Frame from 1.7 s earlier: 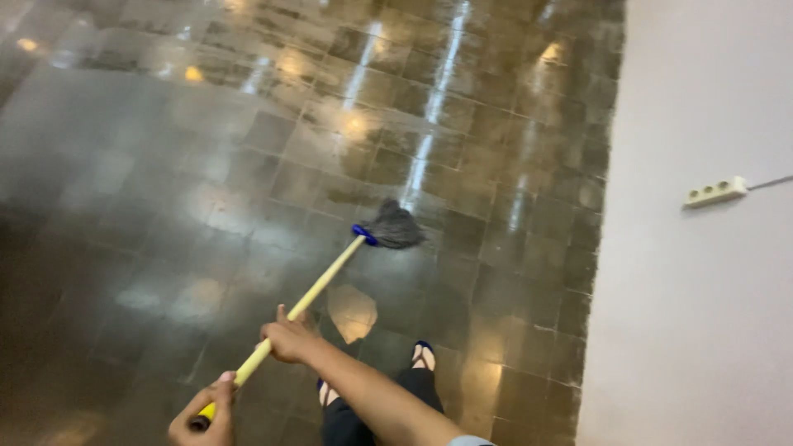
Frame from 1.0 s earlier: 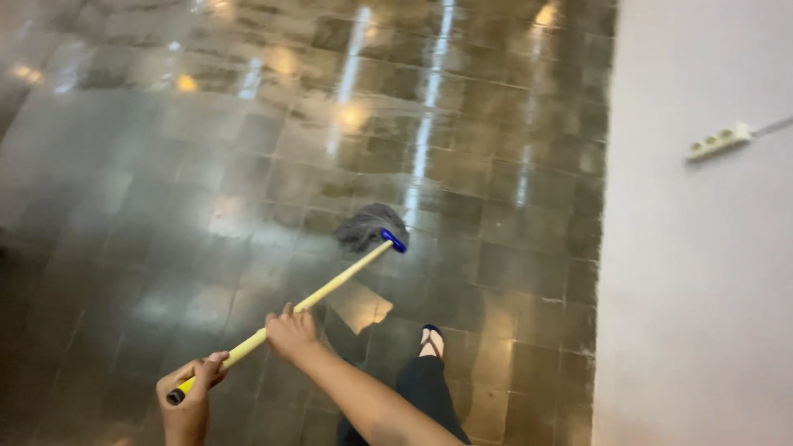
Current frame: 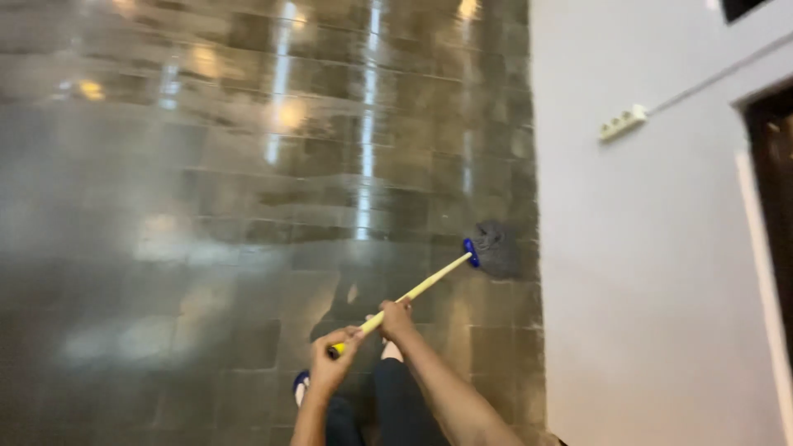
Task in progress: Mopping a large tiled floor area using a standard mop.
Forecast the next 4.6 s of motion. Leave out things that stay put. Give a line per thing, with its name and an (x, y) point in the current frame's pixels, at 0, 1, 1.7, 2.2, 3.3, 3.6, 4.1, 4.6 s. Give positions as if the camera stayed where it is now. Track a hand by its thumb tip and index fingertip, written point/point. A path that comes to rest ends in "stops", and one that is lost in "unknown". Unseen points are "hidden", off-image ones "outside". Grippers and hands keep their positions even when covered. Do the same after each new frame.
string mop with yellow handle: (430, 281) (166, 388) (509, 344) (476, 355) outside outside (465, 402) (494, 411)
left hand: (358, 334)/(357, 342) outside (464, 391)/(461, 391) (426, 417)/(419, 424) outside outside (393, 430)/(388, 438) outside
right hand: (371, 318)/(381, 313) outside/(132, 430) (461, 359)/(464, 352) (420, 369)/(423, 365) outside outside (409, 402)/(411, 397) (442, 409)/(448, 404)

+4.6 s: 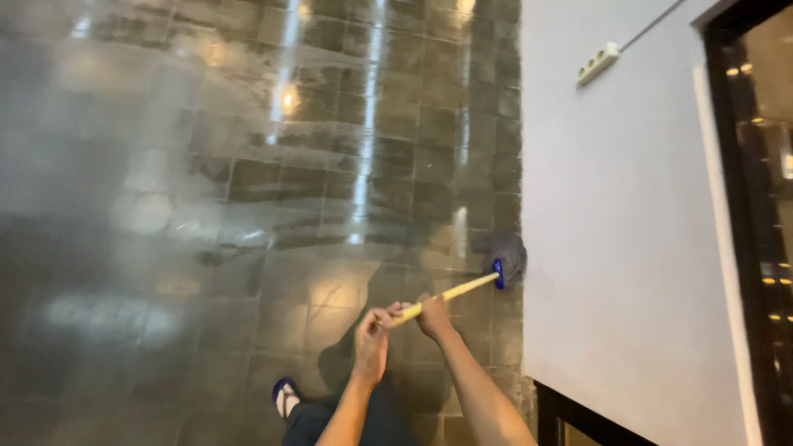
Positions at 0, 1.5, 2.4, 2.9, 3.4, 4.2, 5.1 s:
string mop with yellow handle: (457, 291) (329, 382) (312, 424) outside outside outside outside
left hand: (391, 315)/(395, 324) (185, 416)/outside outside outside outside outside outside
right hand: (412, 307)/(419, 304) (273, 396)/(280, 386) (273, 439)/(280, 429) outside outside outside outside

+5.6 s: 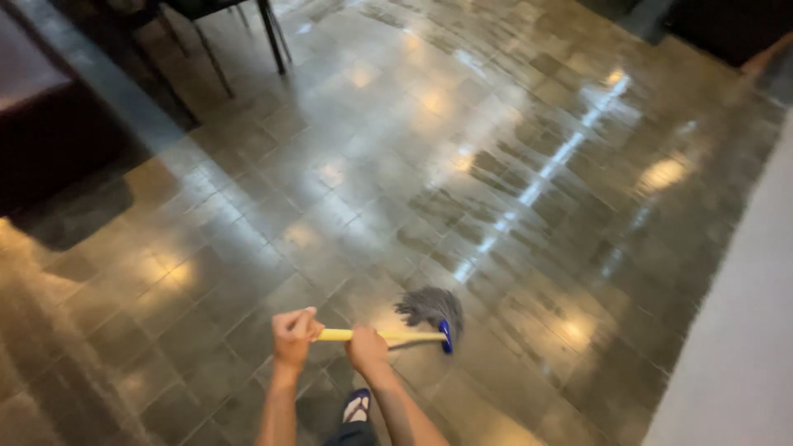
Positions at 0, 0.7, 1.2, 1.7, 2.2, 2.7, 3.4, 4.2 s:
string mop with yellow handle: (396, 336) outside (511, 419) (296, 339) (344, 372) outside outside outside
left hand: (311, 309)/(311, 333) outside (466, 415)/(459, 435) (201, 401)/(213, 417) (222, 369)/(220, 398) outside outside outside
right hand: (349, 340)/(357, 337) outside (457, 415)/(464, 417) (248, 377)/(262, 366) (285, 384)/(295, 379) outside outside (550, 435)/(550, 442)

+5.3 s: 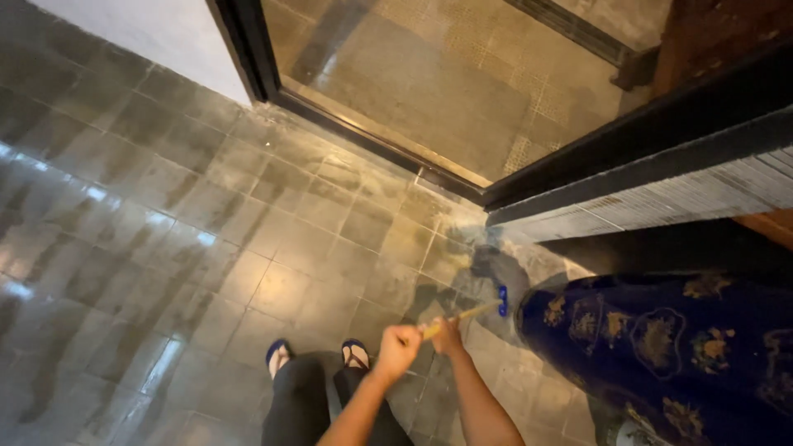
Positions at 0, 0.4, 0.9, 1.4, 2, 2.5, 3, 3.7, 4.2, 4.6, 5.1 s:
string mop with yellow handle: (467, 315) (377, 277) (124, 260) (239, 290) (414, 355) (208, 324) (187, 348) (368, 413) (91, 403) (47, 440) outside
left hand: (421, 330)/(410, 344) (296, 300)/(296, 321) outside/(25, 381) (90, 318)/(111, 343) (351, 358)/(342, 380) (63, 423)/(95, 435) outside (293, 430)/outside outside outside outside
right hand: (427, 327)/(431, 326) (341, 298)/(344, 292) (101, 323)/(120, 303) (203, 312)/(214, 298) (374, 347)/(384, 351) (182, 357)/(174, 354) (153, 374)/(168, 363) (334, 395)/(342, 396) (89, 425)/(94, 419) outside outside/(297, 442)

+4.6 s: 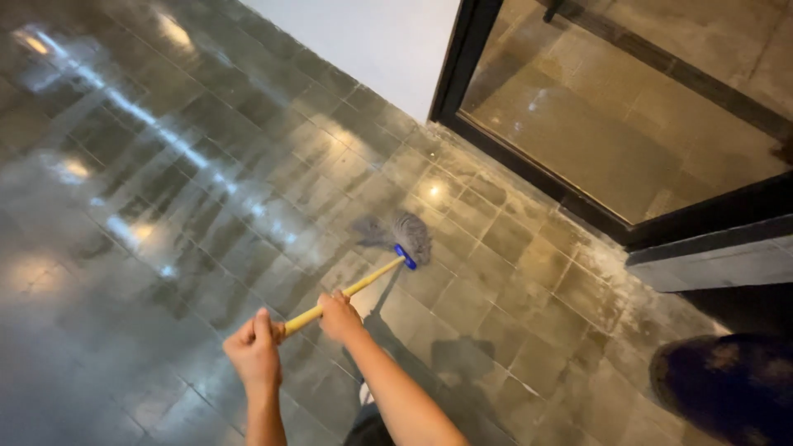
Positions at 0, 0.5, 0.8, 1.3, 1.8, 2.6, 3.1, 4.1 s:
string mop with yellow handle: (358, 285) (528, 396) (523, 396) (340, 313) (411, 365) (478, 439) (242, 372) outside
left hand: (261, 310)/(275, 335) (481, 371)/(470, 391) (464, 381)/(456, 404) (285, 389)/(303, 405) (329, 372)/(341, 396) (420, 426)/outside outside outside
right hand: (321, 317)/(321, 305) (484, 384)/(490, 373) (469, 386)/(473, 383) (304, 350)/(308, 346) (368, 371)/(368, 363) (434, 420)/(439, 421) (215, 398)/(230, 397) outside

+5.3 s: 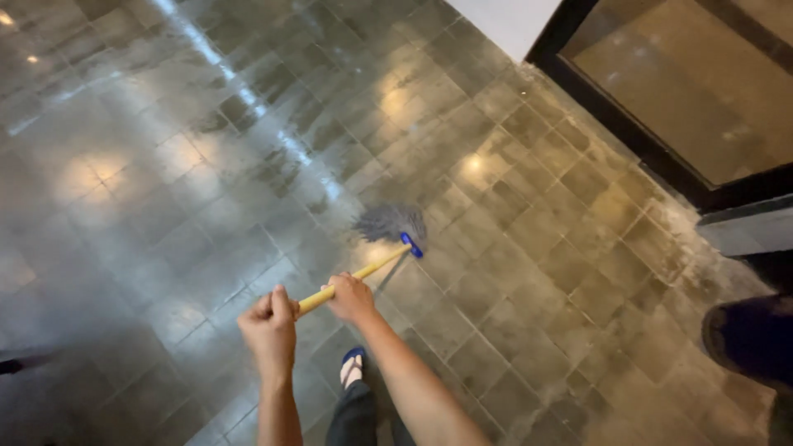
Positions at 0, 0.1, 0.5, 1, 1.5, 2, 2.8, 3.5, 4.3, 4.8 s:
string mop with yellow handle: (367, 270) (394, 287) (526, 399) (404, 332) (166, 267) (188, 198) (110, 85) (20, 4) (32, 100) (37, 131)
left hand: (277, 288)/(293, 311) (306, 281)/(318, 306) (478, 339)/(471, 358) (338, 316)/(341, 340) (159, 324)/(176, 319) (184, 267)/(188, 259) (86, 157)/(90, 156) outside/(5, 138) (77, 115)/(88, 122) (97, 136)/(112, 144)
right hand: (321, 289)/(333, 292) (344, 298)/(355, 297) (474, 370)/(477, 369) (370, 330)/(373, 331) (187, 299)/(192, 293) (237, 233)/(242, 231) (159, 102)/(168, 106) (65, 33)/(78, 33) (102, 145)/(117, 146) (101, 165)/(114, 162)

